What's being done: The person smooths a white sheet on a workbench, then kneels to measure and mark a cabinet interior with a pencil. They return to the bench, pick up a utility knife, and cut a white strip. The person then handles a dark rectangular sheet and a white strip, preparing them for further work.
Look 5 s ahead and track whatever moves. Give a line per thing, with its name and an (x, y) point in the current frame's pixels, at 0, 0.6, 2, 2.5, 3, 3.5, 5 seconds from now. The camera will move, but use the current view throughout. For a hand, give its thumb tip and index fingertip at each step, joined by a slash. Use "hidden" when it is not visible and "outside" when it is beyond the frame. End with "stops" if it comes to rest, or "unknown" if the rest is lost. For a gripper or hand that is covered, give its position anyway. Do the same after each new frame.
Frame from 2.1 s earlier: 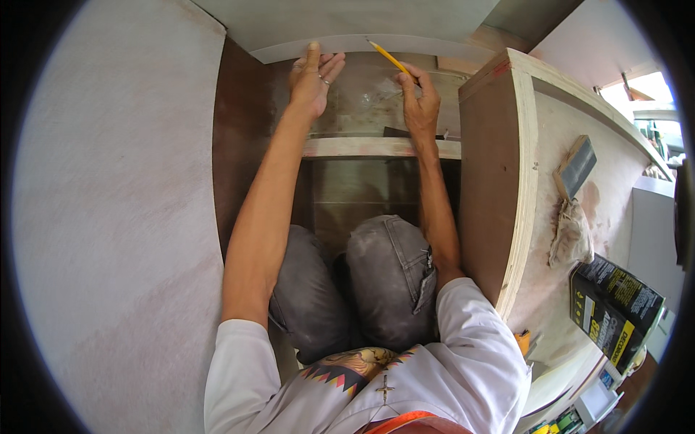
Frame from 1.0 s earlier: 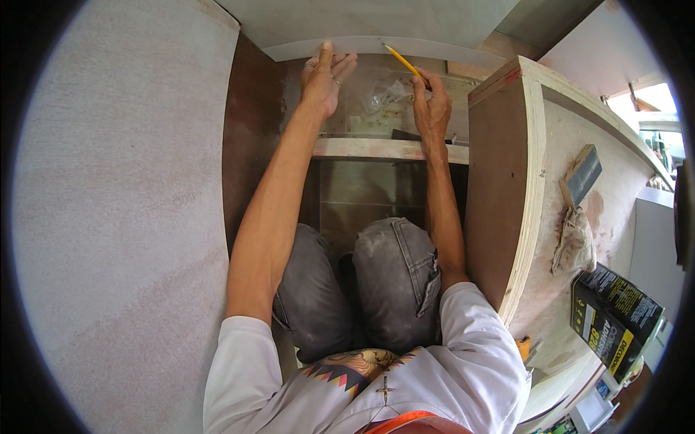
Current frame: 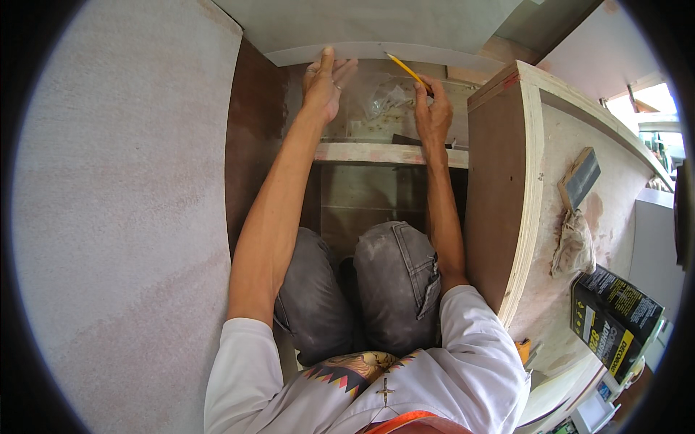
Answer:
yellow pencil: (406, 69) (402, 66) (353, 67) (355, 70) (399, 66) (412, 52) hidden
white laminate strip: (382, 51) (380, 51) (376, 50) (375, 49) (381, 51) (380, 64) (353, 22)
left hand: (327, 48)/(333, 58) (326, 48)/(335, 57) (327, 53)/(337, 59) (328, 53)/(332, 61) (329, 56)/(334, 61) (345, 72)/(349, 72) (309, 15)/(315, 14)
right hand: (416, 84)/(419, 77) (413, 81)/(416, 74) (368, 84)/(370, 74) (367, 86)/(370, 76) (395, 83)/(398, 76) (399, 65)/(414, 50) outside

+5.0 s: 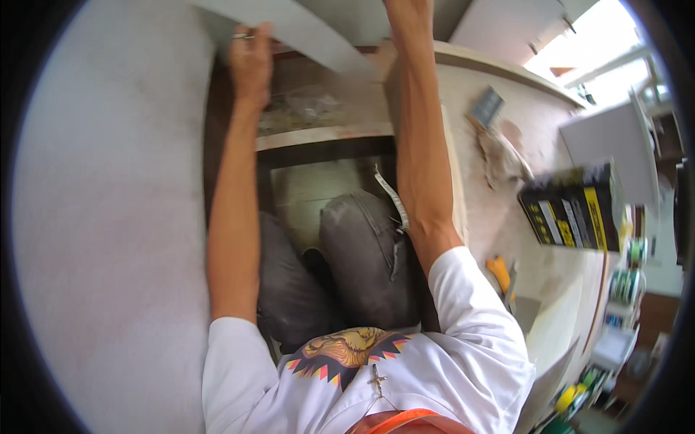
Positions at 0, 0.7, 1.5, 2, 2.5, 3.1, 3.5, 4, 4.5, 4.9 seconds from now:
white laminate strip: (295, 27) (331, 64) (308, 42) (305, 6) outside outside outside outside outside (311, 36)
stained beige rag: (502, 155) (502, 155) (502, 155) (502, 155) (464, 44) (314, 4) outside (329, 16) (440, 68) (479, 141)
left hand: (268, 24)/(271, 24) outside outside outside outside outside outside outside outside outside

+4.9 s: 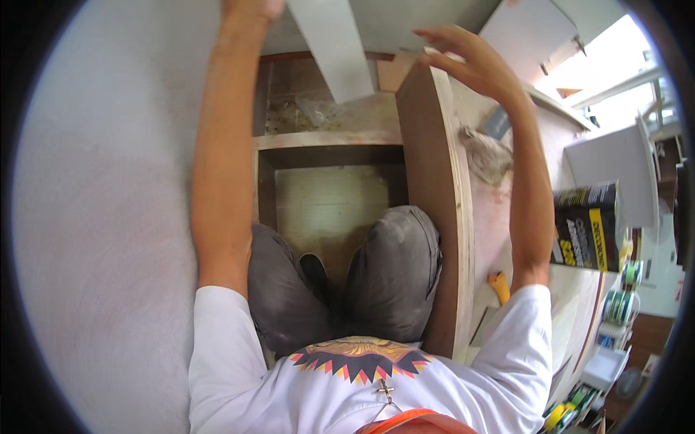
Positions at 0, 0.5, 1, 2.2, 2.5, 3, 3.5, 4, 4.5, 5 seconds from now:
white laminate strip: (329, 41) hidden hidden (300, 101) (300, 87) (305, 91) (307, 81) (307, 80) (301, 87) (310, 94)
right hand: (430, 65)/(426, 39) (391, 69)/(391, 59) (367, 70)/(375, 57) (381, 62)/(386, 51) (387, 60)/(395, 48) (457, 140)/(465, 126) (447, 165)/(451, 148) stops

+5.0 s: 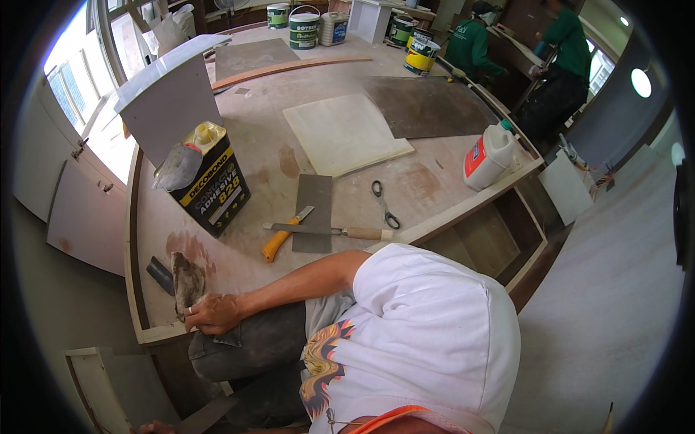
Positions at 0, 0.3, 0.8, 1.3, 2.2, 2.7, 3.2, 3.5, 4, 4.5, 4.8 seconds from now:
white laminate strip: (204, 418) (206, 417) (209, 415) (208, 422) (208, 421) (205, 428) outside outside hidden hidden hidden
left hand: (146, 433)/(132, 426) outside/(131, 424) outside/(135, 423) outside/(140, 424) outside/(135, 423) outside outside outside unknown
right hand: (202, 329)/(191, 328) (202, 330)/(191, 328) (203, 330)/(192, 328) (205, 330)/(194, 329) (205, 328)/(194, 328) (282, 298)/(267, 298) (318, 295)/(305, 294) (325, 301)/(313, 297) (311, 300)/(300, 299) (336, 245)/(326, 242) (393, 215)/(386, 218)

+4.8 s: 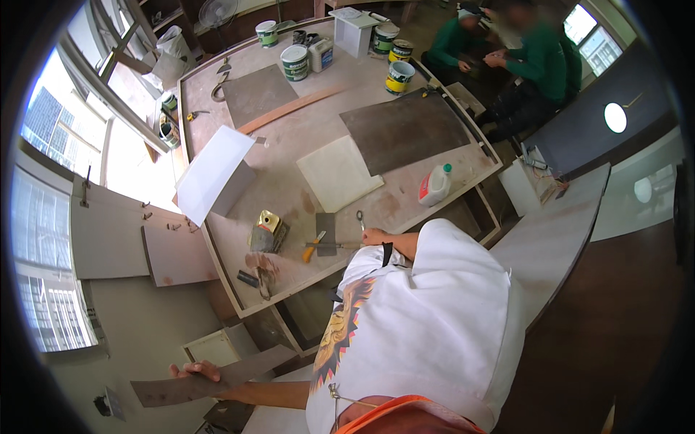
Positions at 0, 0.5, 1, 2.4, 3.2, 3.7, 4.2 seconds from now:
white laminate strip: (215, 382) (248, 288) (313, 175) (484, 105) (484, 96) (456, 113) (435, 112)
left hand: (184, 383)/(168, 364) (209, 280)/(206, 249) (295, 158)/(298, 142) (472, 89)/(472, 82) (476, 83)/(473, 76) (446, 96)/(444, 88) (429, 96)/(422, 91)
right hand: (362, 243)/(360, 241) (385, 220)/(384, 220) (433, 222)/(432, 221) (468, 197)/(466, 196) stops

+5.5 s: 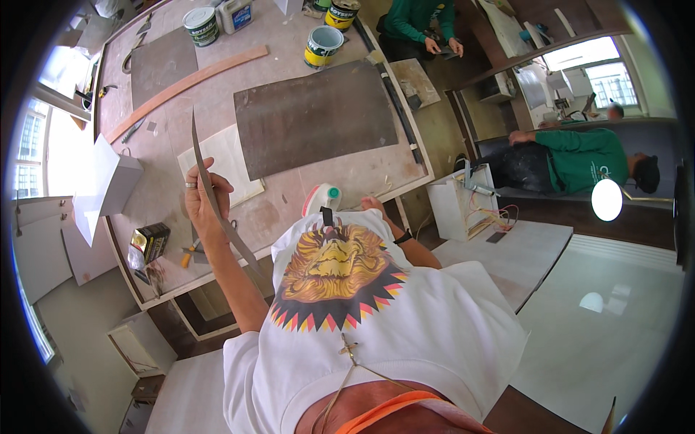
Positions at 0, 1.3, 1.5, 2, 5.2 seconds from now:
white laminate strip: (215, 204) (271, 165) (286, 165) (245, 180) (401, 140)
left hand: (199, 175)/(211, 161) (238, 161)/(247, 150) (256, 160)/(265, 153) (220, 158)/(227, 143) unknown
right hand: (362, 210)/(362, 206) (299, 215)/(292, 193) (283, 229)/(280, 206) (285, 230)/(273, 199) (396, 163)/(398, 154)

